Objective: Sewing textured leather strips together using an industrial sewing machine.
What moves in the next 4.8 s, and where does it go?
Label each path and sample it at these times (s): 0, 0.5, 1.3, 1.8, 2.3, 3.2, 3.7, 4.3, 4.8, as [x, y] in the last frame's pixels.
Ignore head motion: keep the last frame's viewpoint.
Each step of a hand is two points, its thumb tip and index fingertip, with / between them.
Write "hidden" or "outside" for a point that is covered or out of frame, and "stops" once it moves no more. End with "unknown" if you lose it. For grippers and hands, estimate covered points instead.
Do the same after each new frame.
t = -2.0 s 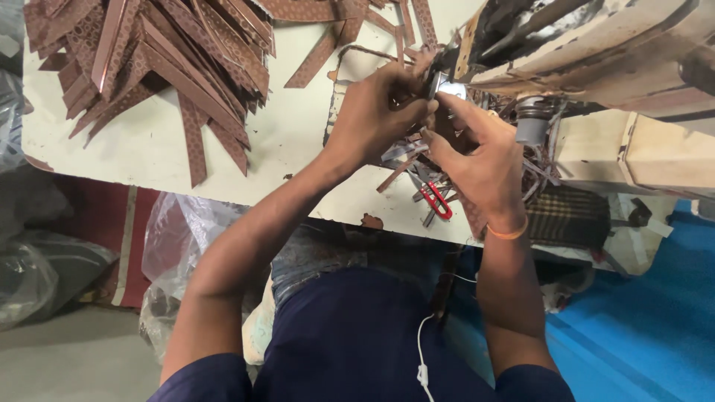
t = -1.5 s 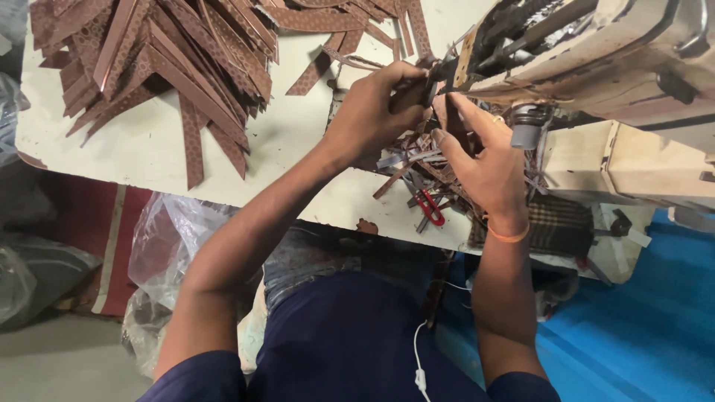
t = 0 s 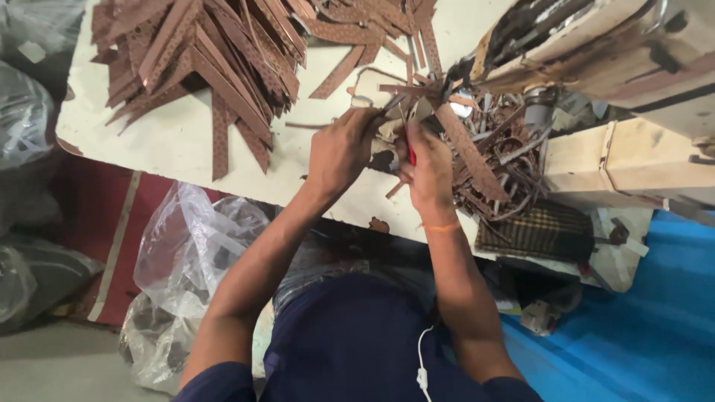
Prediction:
red thread snips: [409, 140] [411, 164] [405, 184] stops
V-shaped textured brown leather strap: [442, 109] [442, 109] [434, 101] [434, 75] [420, 51] [405, 109] stops
thin brown leather trim strip: [341, 123] [326, 111] [246, 20] hidden hidden hidden hidden hidden hidden
thin brown leather trim strip: hidden hidden hidden hidden hidden [370, 179] [346, 183] [319, 175] [359, 156]
left hand: [376, 123]/[375, 113] [328, 121]/[322, 115] [429, 137]/[431, 103] [427, 115]/[427, 90] [422, 42]/[420, 68] [366, 185]/[372, 177] [346, 194]/[345, 191] [319, 183]/[319, 184] [356, 165]/[354, 166]
right hand: [419, 128]/[404, 143] [420, 154]/[407, 161] [446, 148]/[460, 101] [703, 234]/outside unknown

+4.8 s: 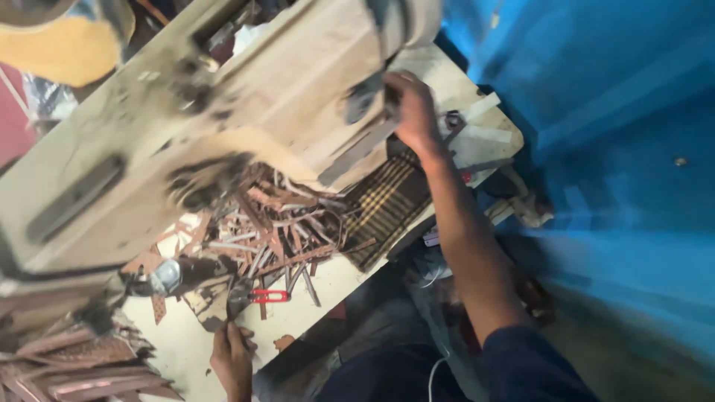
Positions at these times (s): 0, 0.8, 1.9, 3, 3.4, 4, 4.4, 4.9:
red thread snips: [264, 296] [284, 326] [247, 366] [247, 375] [259, 380] [256, 383] [253, 362] [251, 366]
thin brown leather trim strip: [231, 313] [246, 360] [220, 378] [233, 374] [239, 374] [242, 367] [239, 373] [237, 371]
left hand: [233, 325]/[237, 321] [246, 370]/[236, 361] [213, 394]/[212, 391] outside/[237, 391] outside/[242, 395] stops
right hand: [392, 94]/[387, 87] [287, 340]/[285, 326] [246, 380]/[255, 370] [250, 382]/[253, 373] [259, 379]/[260, 373] [264, 373]/[265, 367] stops

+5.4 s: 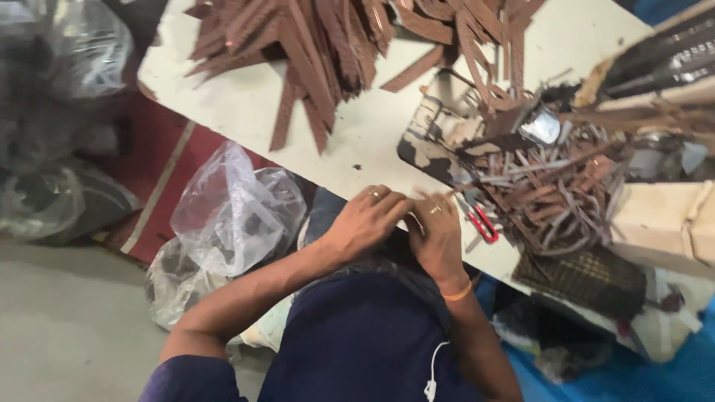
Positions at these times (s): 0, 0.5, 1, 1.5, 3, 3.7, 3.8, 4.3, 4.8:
V-shaped textured brown leather strap: hidden hidden outside [436, 183] [459, 235] [467, 238] [465, 237] [456, 217] [512, 141]
thin brown leather trim strip: [416, 203] [417, 208] [460, 215] [474, 212] [467, 221] [472, 224] [468, 223] [461, 194] [433, 160]
left hand: [388, 218]/[402, 198] [398, 217]/[398, 207] outside [454, 228]/[470, 202] [449, 244]/[454, 231] [461, 249]/[452, 235] [460, 250]/[449, 235] [455, 223]/[446, 212] [518, 134]/[502, 104]
right hand: [407, 218]/[419, 195] [426, 197]/[411, 195] [461, 209]/[457, 198] [480, 213]/[468, 208] [464, 229]/[465, 222] [482, 211]/[499, 215] [478, 212]/[495, 216] [466, 227]/[475, 211] [513, 158]/[534, 139]

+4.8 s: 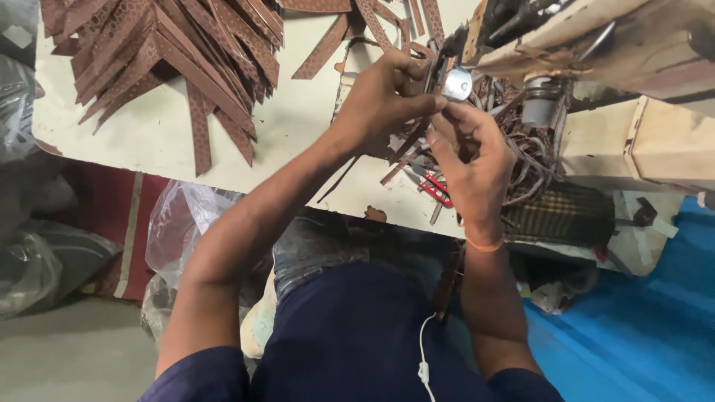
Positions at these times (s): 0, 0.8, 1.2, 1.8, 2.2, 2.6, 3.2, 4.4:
red thread snips: [433, 188] [433, 188] [433, 188] [449, 178] [385, 114] [407, 156] [423, 169] [423, 169]
V-shaped textured brown leather strap: [431, 114] [445, 88] [432, 91] [437, 89] [437, 89] [437, 89] [434, 81] [437, 17]
thin brown leather trim strip: [360, 154] [385, 42] [388, 42] [359, 86] [340, 100] [232, 41] hidden hidden
left hand: [438, 103]/[416, 74] [434, 92]/[433, 48] [434, 131]/[421, 85] [372, 104]/[367, 71] [363, 127]/[355, 115] [335, 46]/[320, 28] [428, 121]/[429, 85] [424, 13]/[425, 32]
right hand: [436, 132]/[452, 106] [448, 107]/[462, 76] [473, 172]/[478, 162] [444, 173]/[451, 163] [401, 113]/[387, 125] [406, 162]/[409, 152] [443, 125]/[464, 77] unknown

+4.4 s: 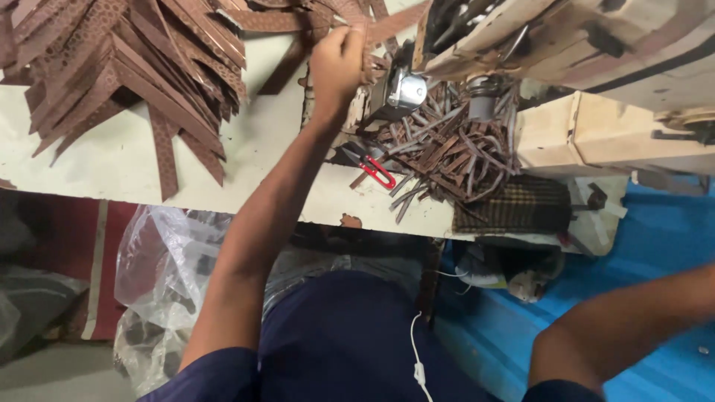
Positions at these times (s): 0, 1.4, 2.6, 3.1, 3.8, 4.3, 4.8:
red thread snips: [374, 169] [369, 191] [389, 190] [391, 198] stops
V-shaped textured brown leather strap: [371, 33] [352, 79] stops
V-shaped textured brown leather strap: hidden hidden hidden hidden [291, 131] [381, 208] [374, 194]
thin brown leather trim strip: hidden [326, 196] [325, 194] [347, 193] [370, 172] [389, 189] [368, 193]
left hand: [359, 30]/[364, 47] [308, 210]/[311, 200] [301, 209]/[305, 195] [207, 113]/[208, 96] [275, 167]/[275, 156] [357, 217]/[359, 201] [360, 198]/[363, 186]

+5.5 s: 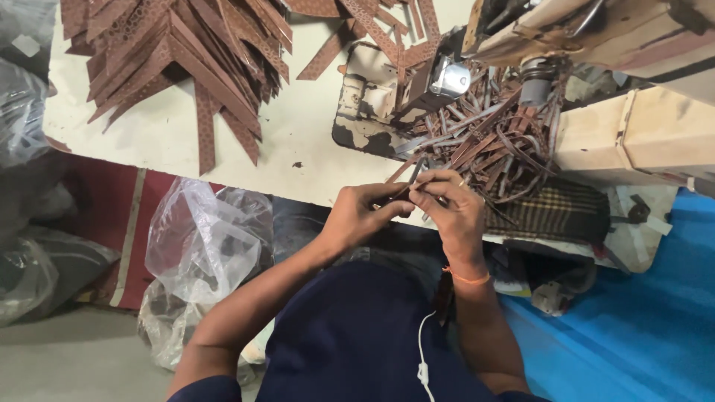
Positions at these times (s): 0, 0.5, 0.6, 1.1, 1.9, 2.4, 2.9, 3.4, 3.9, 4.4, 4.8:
red thread snips: [433, 184] [433, 184] [433, 184] [433, 184] [433, 184] [433, 184] [433, 184] [438, 181] [374, 117] [385, 164] [385, 164]
V-shaped textured brown leather strap: [407, 194] [418, 207] [419, 207] [419, 207] [435, 97] [442, 79] [444, 67] [424, 60] [426, 72] [434, 66] [431, 75]
thin brown leather trim strip: [413, 179] [421, 183] [422, 182] [419, 185] [376, 33] [370, 30] [357, 36] [357, 36] [281, 76] hidden hidden
left hand: [406, 205]/[409, 190] [405, 207]/[402, 197] [406, 207]/[399, 198] [410, 209]/[396, 201] [435, 87]/[427, 75] [429, 82]/[422, 51] [424, 89]/[427, 67] [395, 57]/[391, 6] [356, 108]/[338, 69] [423, 45]/[429, 44] [421, 102]/[425, 73]
right hand: [415, 197]/[415, 191] [420, 184]/[436, 175] [422, 181]/[440, 172] [424, 175]/[440, 166] [438, 110]/[450, 87] [444, 98]/[458, 65] [444, 176]/[452, 168] [443, 176]/[446, 170] [394, 108]/[385, 116] [407, 154]/[418, 135] [450, 122]/[453, 70]

